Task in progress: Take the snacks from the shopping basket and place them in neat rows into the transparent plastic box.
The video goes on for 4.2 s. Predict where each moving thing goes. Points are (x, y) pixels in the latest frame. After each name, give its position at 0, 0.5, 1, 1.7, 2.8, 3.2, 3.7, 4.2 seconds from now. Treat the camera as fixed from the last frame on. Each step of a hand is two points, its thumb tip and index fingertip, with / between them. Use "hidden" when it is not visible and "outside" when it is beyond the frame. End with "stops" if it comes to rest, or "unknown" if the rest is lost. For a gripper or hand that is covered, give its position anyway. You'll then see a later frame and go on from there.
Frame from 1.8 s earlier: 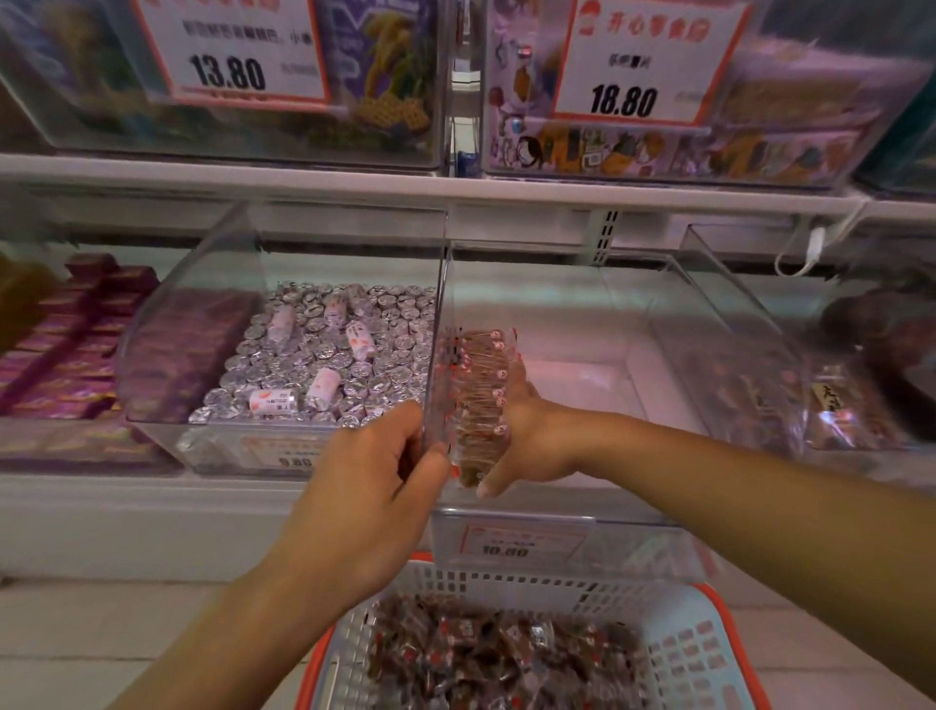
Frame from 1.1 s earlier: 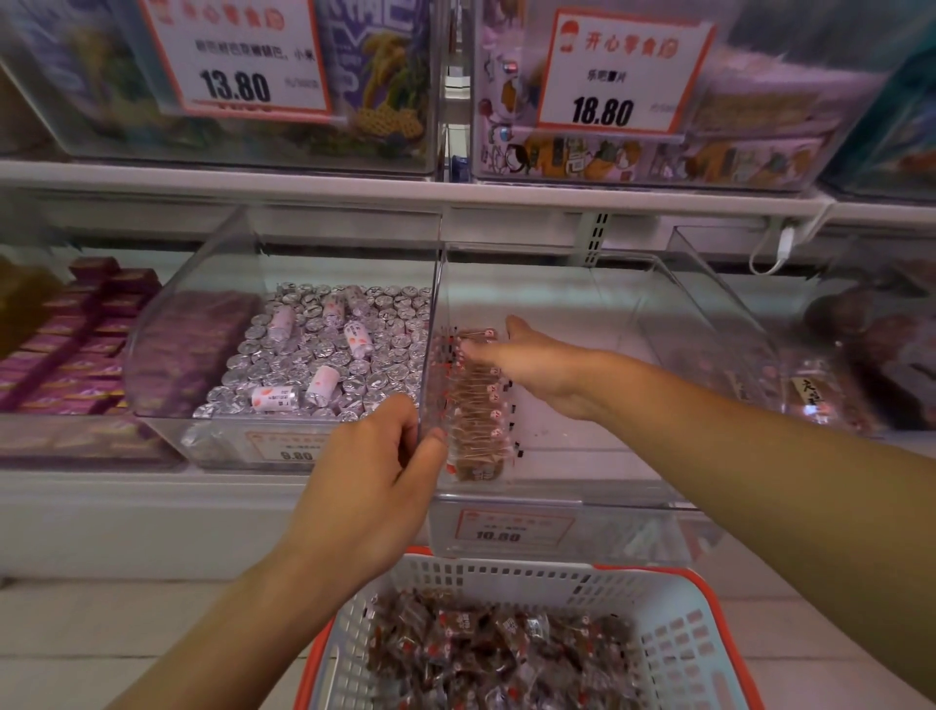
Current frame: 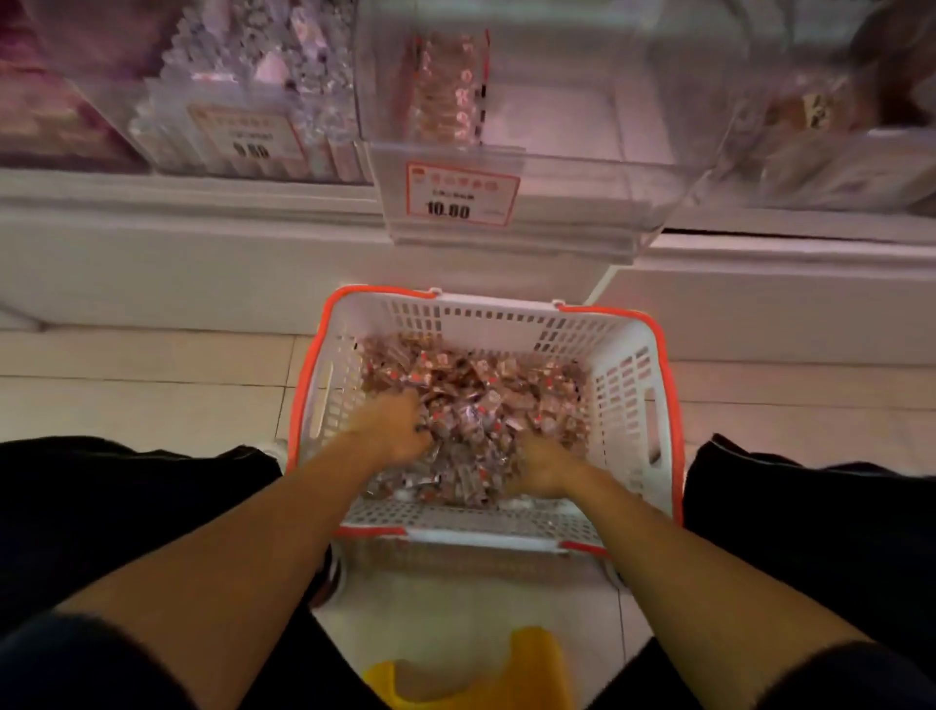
bunch of wrapped brown snacks: hidden hidden (465, 480) (475, 481) (509, 266) (505, 268) (502, 262) (520, 117)
left hand: (433, 432)/(418, 409) (442, 463)/(392, 426) (449, 467)/(432, 468) (464, 486)/(453, 481) (483, 231)/(530, 251) (510, 268)/(546, 240) (521, 301)/(547, 261) (501, 173)/(503, 73)
right hand: (497, 482)/(506, 424) (466, 506)/(514, 451) (490, 493)/(491, 483) (490, 484)/(511, 466) (547, 285)/(537, 230) (524, 285)/(508, 197) (527, 270)/(524, 206) (523, 177)/(527, 112)

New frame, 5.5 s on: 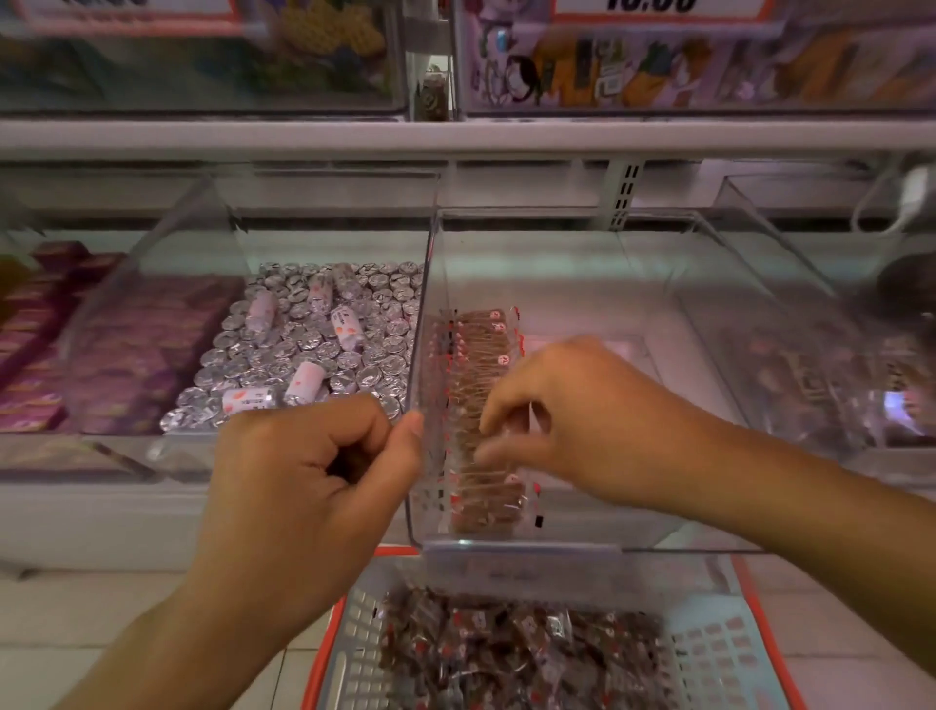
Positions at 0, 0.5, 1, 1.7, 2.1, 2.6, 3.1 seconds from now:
left hand: (419, 421)/(364, 495) outside outside outside outside outside outside
right hand: (466, 458)/(483, 446) outside outside outside outside outside (579, 707)/(572, 706)

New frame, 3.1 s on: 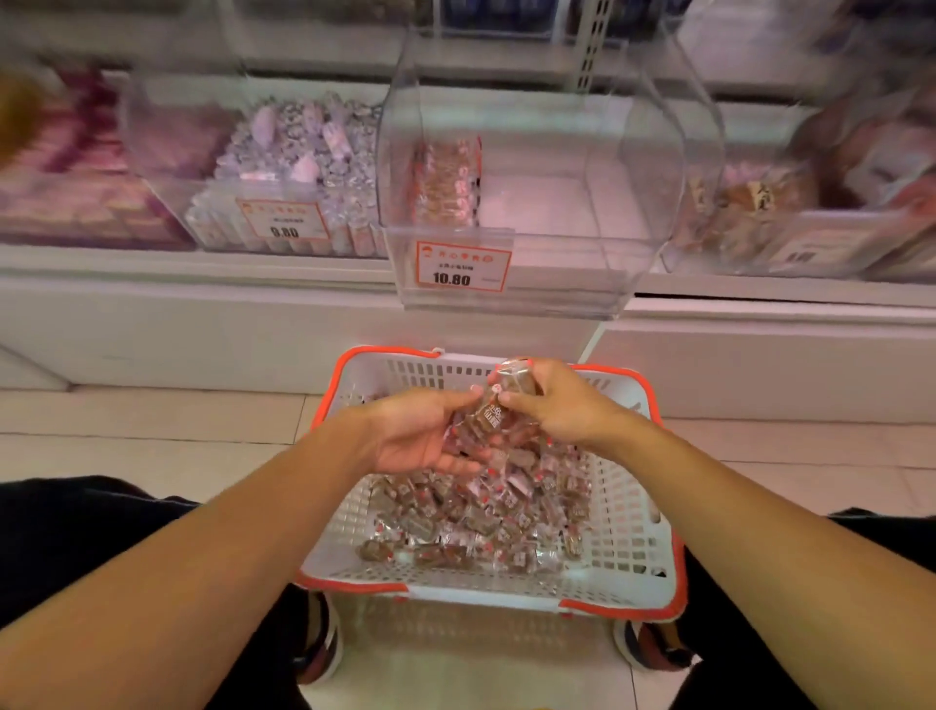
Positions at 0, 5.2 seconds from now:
bunch of wrapped brown snacks: (493, 410) (444, 281)
right hand: (498, 396)/(494, 399) (476, 259)/(464, 232)

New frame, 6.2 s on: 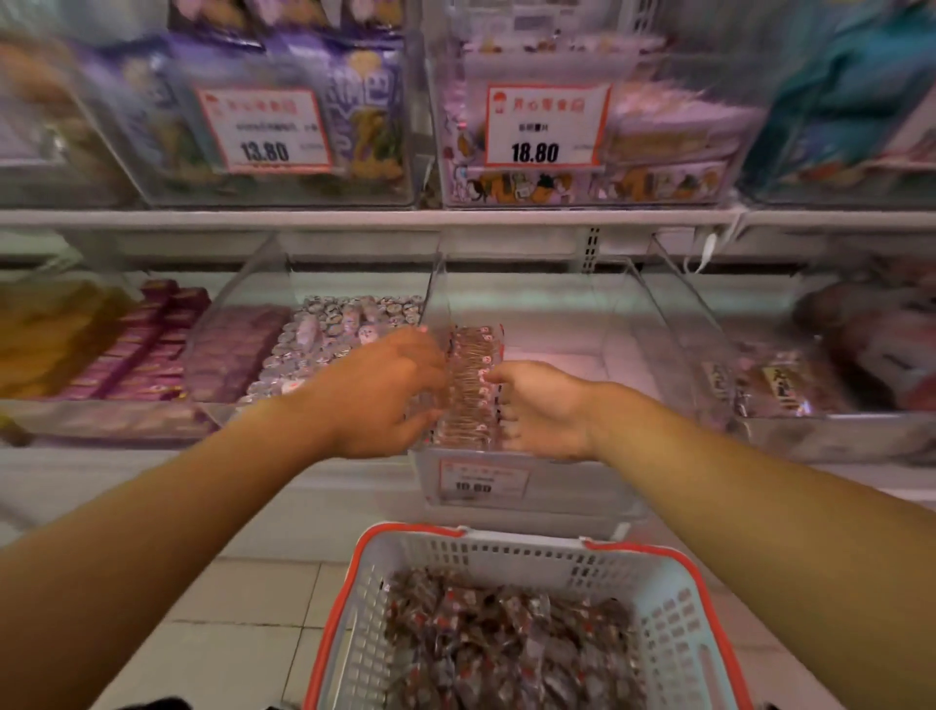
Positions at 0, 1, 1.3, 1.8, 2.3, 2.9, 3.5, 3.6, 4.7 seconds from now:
bunch of wrapped brown snacks: hidden hidden hidden (529, 668) (507, 700) (559, 586) (556, 538) (554, 540) (528, 346)
left hand: (439, 412)/(443, 405) outside (452, 683)/(400, 693) (442, 692)/(409, 684) (489, 692)/(493, 664) (556, 575)/(602, 574) (567, 504)/(607, 508) (582, 545)/(604, 508) (496, 459)/(494, 450)
right hand: (481, 386)/(459, 405) outside (503, 701)/(562, 636) (519, 671)/(539, 656) (531, 700)/(530, 663) (561, 595)/(556, 559) (594, 527)/(583, 454) (582, 515)/(579, 437) (530, 350)/(541, 336)

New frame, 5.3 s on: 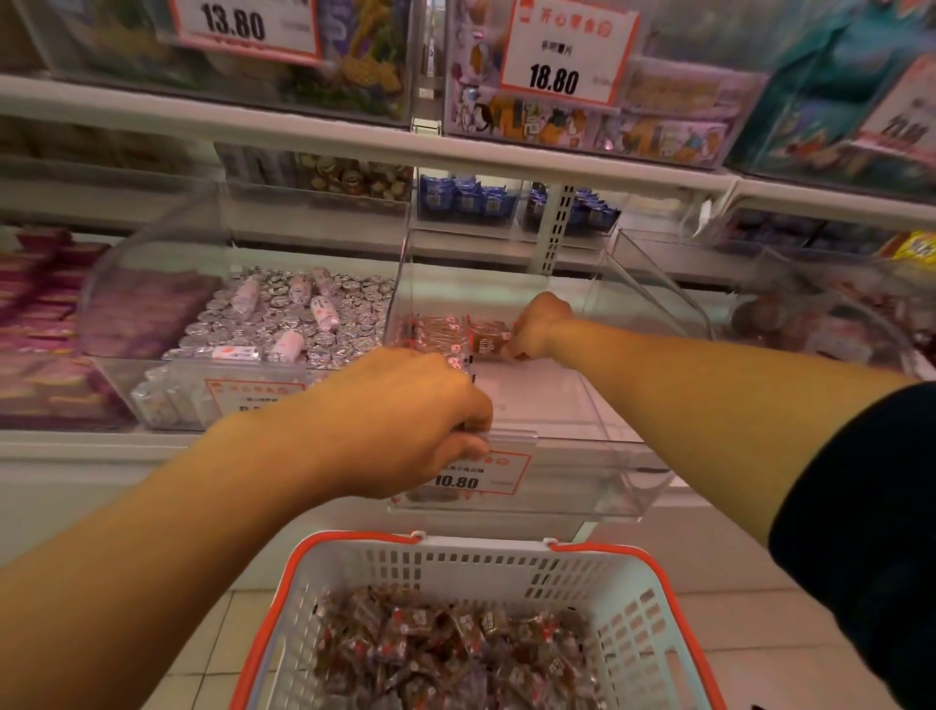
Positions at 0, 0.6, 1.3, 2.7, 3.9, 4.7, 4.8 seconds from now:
bunch of wrapped brown snacks: hidden hidden hidden outside (580, 546) (594, 543) (591, 540)
left hand: (502, 435)/(484, 432) (484, 472)/(441, 501) outside (464, 668)/outside (576, 557)/(606, 545) (576, 630)/(627, 585) (567, 618)/(631, 568)
right hand: (501, 353)/(523, 335) (607, 376)/(585, 392) outside outside/(475, 709) (601, 511)/(585, 485) (666, 499)/(644, 488) (667, 511)/(637, 496)

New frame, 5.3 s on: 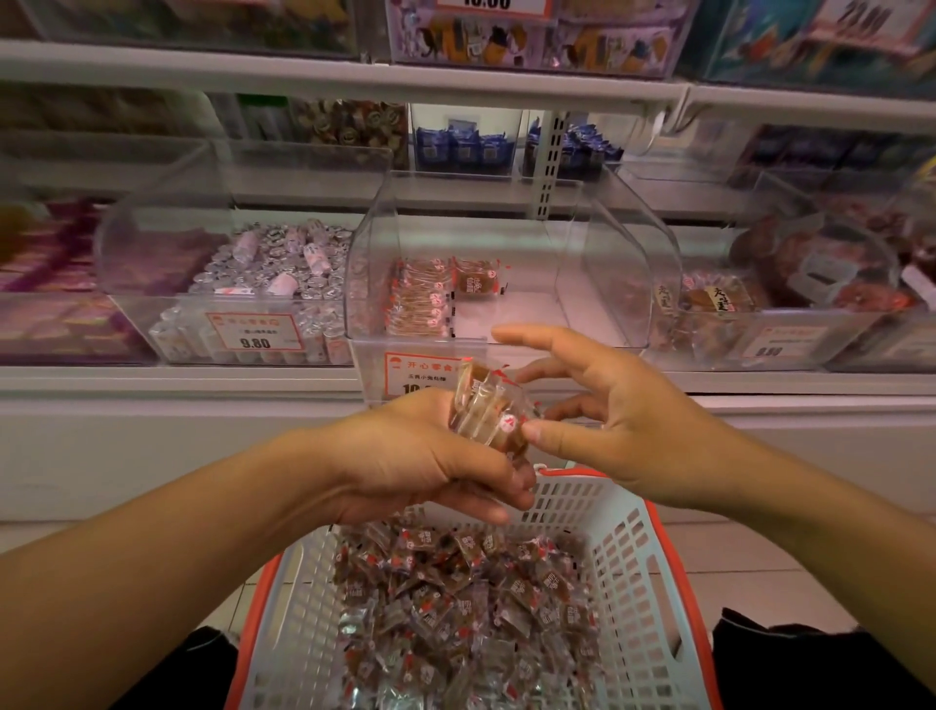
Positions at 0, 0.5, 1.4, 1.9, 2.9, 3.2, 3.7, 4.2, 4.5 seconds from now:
bunch of wrapped brown snacks: (493, 414) (499, 330) (475, 290) (477, 298) stops
bunch of wrapped brown snacks: hidden hidden hidden hidden hidden (465, 687) (471, 660) (482, 564) (492, 484)
left hand: (522, 494)/(536, 465) (486, 387)/(490, 312) (431, 313)/(414, 330) (421, 321)/(388, 349) (416, 701)/(383, 686) (433, 695)/(424, 708) (427, 677)/(428, 672) (437, 552)/(452, 549) (458, 453)/(481, 467)
right hand: (518, 431)/(488, 343) (514, 374)/(509, 329) (490, 306)/(485, 289) (489, 206)/(478, 196) outside/(483, 660) outside/(504, 703) (509, 646)/(504, 629) (510, 544)/(488, 527) (521, 478)/(513, 460)

